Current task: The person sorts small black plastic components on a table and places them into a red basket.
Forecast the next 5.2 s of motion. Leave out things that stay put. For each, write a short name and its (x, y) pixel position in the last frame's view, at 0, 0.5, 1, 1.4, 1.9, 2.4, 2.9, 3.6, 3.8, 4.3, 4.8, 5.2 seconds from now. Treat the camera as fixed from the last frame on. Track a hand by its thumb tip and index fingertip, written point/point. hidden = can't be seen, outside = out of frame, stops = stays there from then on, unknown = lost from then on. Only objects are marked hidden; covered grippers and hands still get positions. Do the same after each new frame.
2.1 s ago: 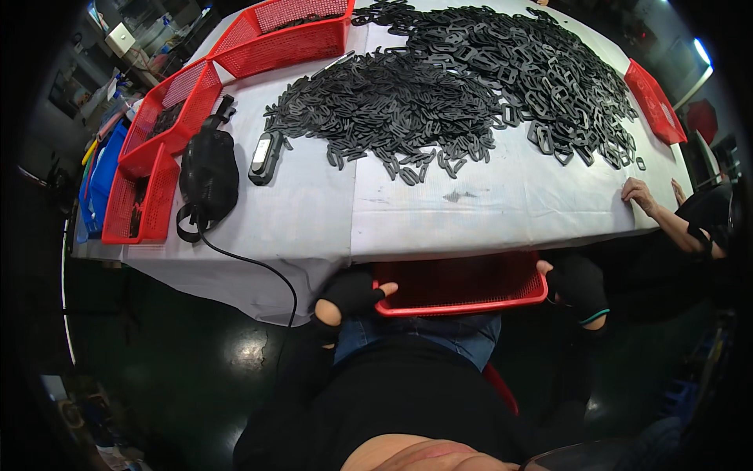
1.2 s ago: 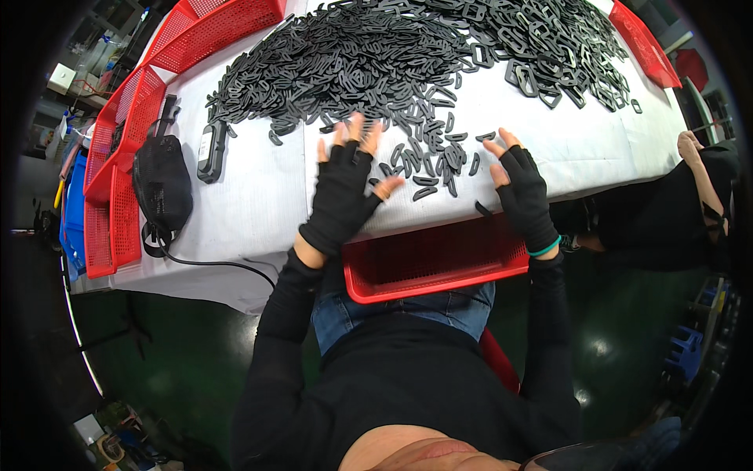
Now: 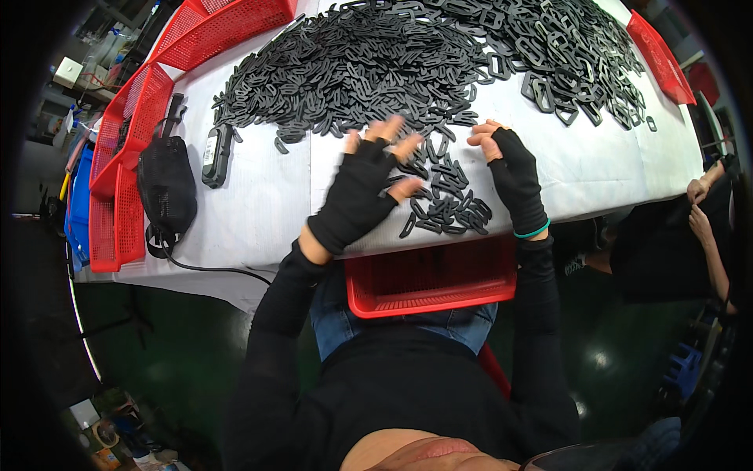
heap of small black plastic pieces: (371, 94) (363, 93) (351, 80) (366, 91) (350, 78) (353, 78) (359, 90) (368, 82) (365, 72) (364, 69) (348, 79) (356, 70)
left hand: (417, 184)/(417, 136) (413, 208)/(412, 156) (447, 229)/(455, 189) (388, 196)/(372, 144) (356, 161)/(324, 111) (420, 184)/(409, 126) (403, 212)/(413, 181) (399, 176)/(391, 177) (399, 166)/(396, 163) (402, 160)/(380, 142) (434, 248)/(420, 177) (288, 131)/(256, 102)
right hand: (482, 142)/(473, 135) (455, 216)/(457, 209) (434, 150)/(421, 126) (484, 182)/(475, 166) (456, 230)/(449, 207) (431, 146)/(431, 102) (467, 184)/(460, 172) (503, 153)/(495, 153) (507, 152)/(499, 150) (500, 162)/(497, 140) (445, 209)/(440, 186) (470, 180)/(467, 172)

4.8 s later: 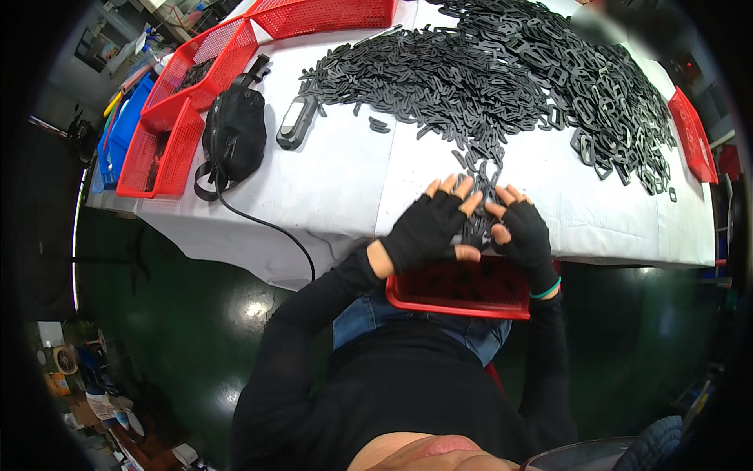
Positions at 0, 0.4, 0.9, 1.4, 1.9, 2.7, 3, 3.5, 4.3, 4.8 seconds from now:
black handheld device with white label: (295, 121) (295, 121) (282, 79) stops
heap of small black plastic pieces: (435, 94) (442, 88) (442, 88) (457, 89) (442, 98) (450, 116) (451, 115) (453, 115) (447, 84) (450, 96)
left hand: (474, 257)/(477, 193) (366, 123)/(347, 88) (297, 89)/(270, 69) (354, 68)/(337, 59) (467, 149)/(457, 108) (459, 275)/(473, 216) (465, 178)/(455, 127) (427, 184)/(407, 130) (465, 208)/(463, 145) (459, 291)/(479, 222)
right hand: (491, 225)/(491, 205) (518, 205)/(515, 199) (525, 200)/(521, 193) (515, 175)/(526, 145) (491, 182)/(488, 154) (498, 236)/(498, 218) (522, 207)/(531, 184) (512, 215)/(507, 199) (470, 179)/(473, 149) (494, 246)/(503, 240)

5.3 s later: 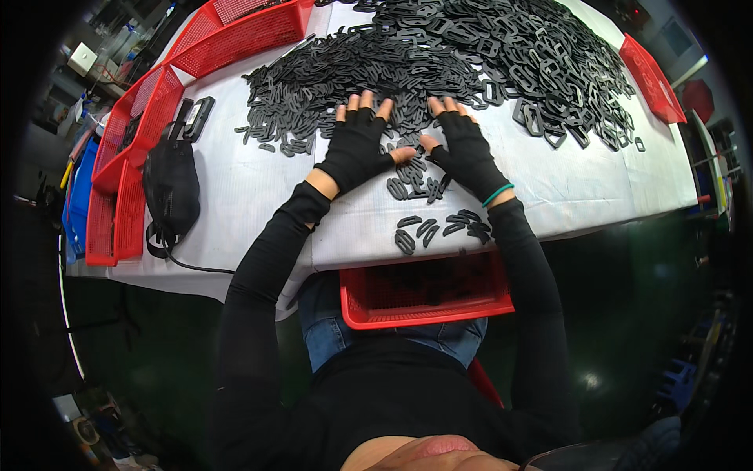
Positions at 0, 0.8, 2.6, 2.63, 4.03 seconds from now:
heap of small black plastic pieces: (365, 94) (364, 101) (368, 107) (367, 105) (373, 111)
left hand: (410, 156)/(384, 98) (413, 272)/(416, 199) (417, 272)/(422, 208) (409, 249)/(408, 186) (392, 182)/(377, 135)
right hand: (423, 141)/(434, 101) (423, 221)/(418, 190) (453, 255)/(454, 238) (456, 248)/(457, 232) (427, 171)/(424, 157)

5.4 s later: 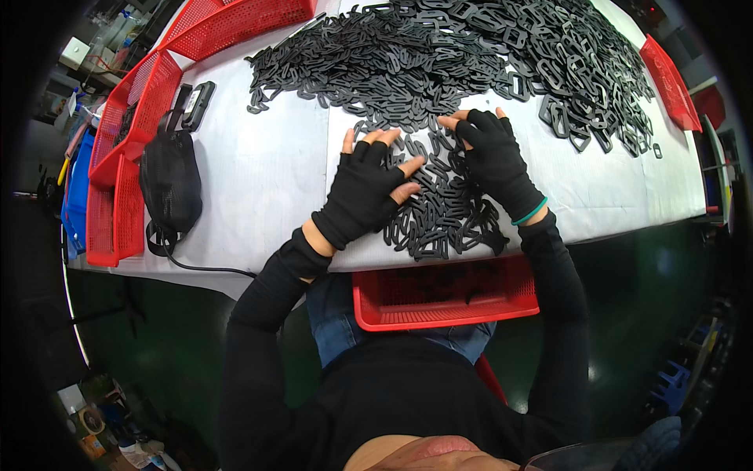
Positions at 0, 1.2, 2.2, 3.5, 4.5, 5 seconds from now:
heap of small black plastic pieces: (394, 94) (396, 75) (390, 89) (397, 106) (398, 79) (418, 113)
left hand: (413, 188)/(416, 156) (421, 142)/(408, 91) (370, 161)/(339, 107) (416, 255)/(403, 179) (389, 140)/(374, 96) (420, 127)/(428, 92)
right hand: (457, 150)/(439, 126) (435, 115)/(445, 77) (467, 247)/(468, 233) (475, 232)/(480, 231) (435, 107)/(443, 81) (456, 149)/(481, 133)

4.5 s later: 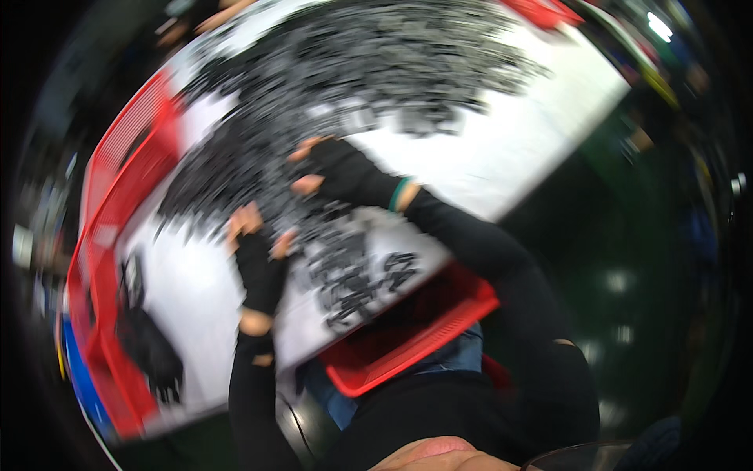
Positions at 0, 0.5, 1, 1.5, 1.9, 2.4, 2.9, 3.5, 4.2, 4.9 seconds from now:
heap of small black plastic pieces: (265, 183) (295, 202) (323, 180) (310, 190) (299, 198) (281, 198) (283, 205) (266, 195) (278, 193) (268, 183)
left hand: (289, 236)/(256, 207) (308, 209)/(296, 176) (362, 183)/(360, 147) (387, 174)/(390, 139) (343, 178)/(342, 142) (344, 281)/(309, 242) (400, 313)/(352, 261) (382, 286)/(339, 236) (295, 233)/(250, 205) (192, 191)/(164, 204)
right hand: (304, 189)/(300, 160) (344, 210)/(359, 182) (337, 199)/(350, 172) (341, 198)/(347, 171) (336, 196)/(337, 170) (379, 208)/(379, 178) (385, 290)/(374, 262) (344, 237)/(327, 206) (361, 225)/(353, 192) (363, 225)/(362, 232)

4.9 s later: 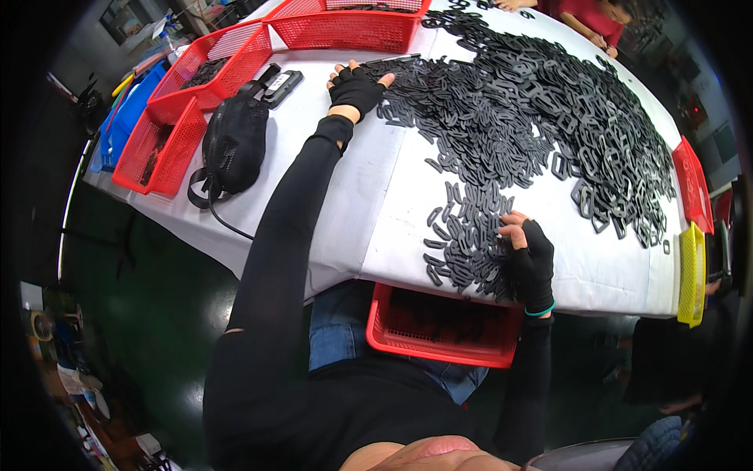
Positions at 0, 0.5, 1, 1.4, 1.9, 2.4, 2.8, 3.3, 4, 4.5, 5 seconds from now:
heap of small black plastic pieces: (471, 135) (469, 132) (475, 158) (469, 168) (474, 164) (476, 151) (478, 141) (471, 140) stops
handful of large black plastic buckles: hidden hidden hidden hidden hidden hidden hidden (543, 119) (535, 118) (548, 108) (584, 110)
left hand: (395, 80)/(358, 65) (440, 134)/(412, 103) (457, 194)/(464, 164) (458, 291)/(479, 246) (447, 213)/(431, 153) (458, 323)/(476, 253) (462, 183)/(441, 128) unknown
right hand: (514, 229)/(505, 233) (516, 230)/(508, 231) (503, 240)/(505, 228) (491, 283)/(497, 270) (498, 234)/(521, 201) (481, 288)/(487, 273) (517, 176)/(537, 155) (516, 131)/(524, 119) (517, 123)/(524, 114) (532, 99)/(539, 101) (570, 103)/(573, 111)

